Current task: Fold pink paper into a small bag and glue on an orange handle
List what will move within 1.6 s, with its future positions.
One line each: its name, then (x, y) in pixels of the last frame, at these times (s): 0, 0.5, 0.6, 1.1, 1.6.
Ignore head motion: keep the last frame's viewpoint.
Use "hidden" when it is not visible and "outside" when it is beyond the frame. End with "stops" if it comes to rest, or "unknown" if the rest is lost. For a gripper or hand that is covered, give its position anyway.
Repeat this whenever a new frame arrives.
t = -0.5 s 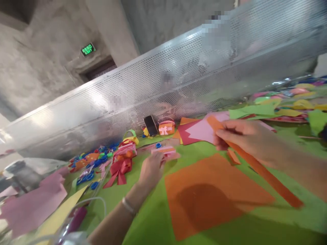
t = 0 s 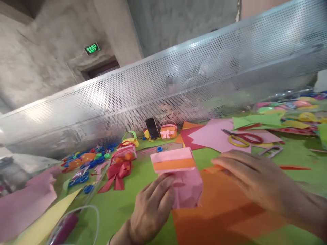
pink paper bag with orange stripe: (179, 177) (181, 179) (181, 178) (182, 180) (187, 187)
long orange paper strip: (284, 167) (276, 181) (275, 183) (269, 184) (263, 176)

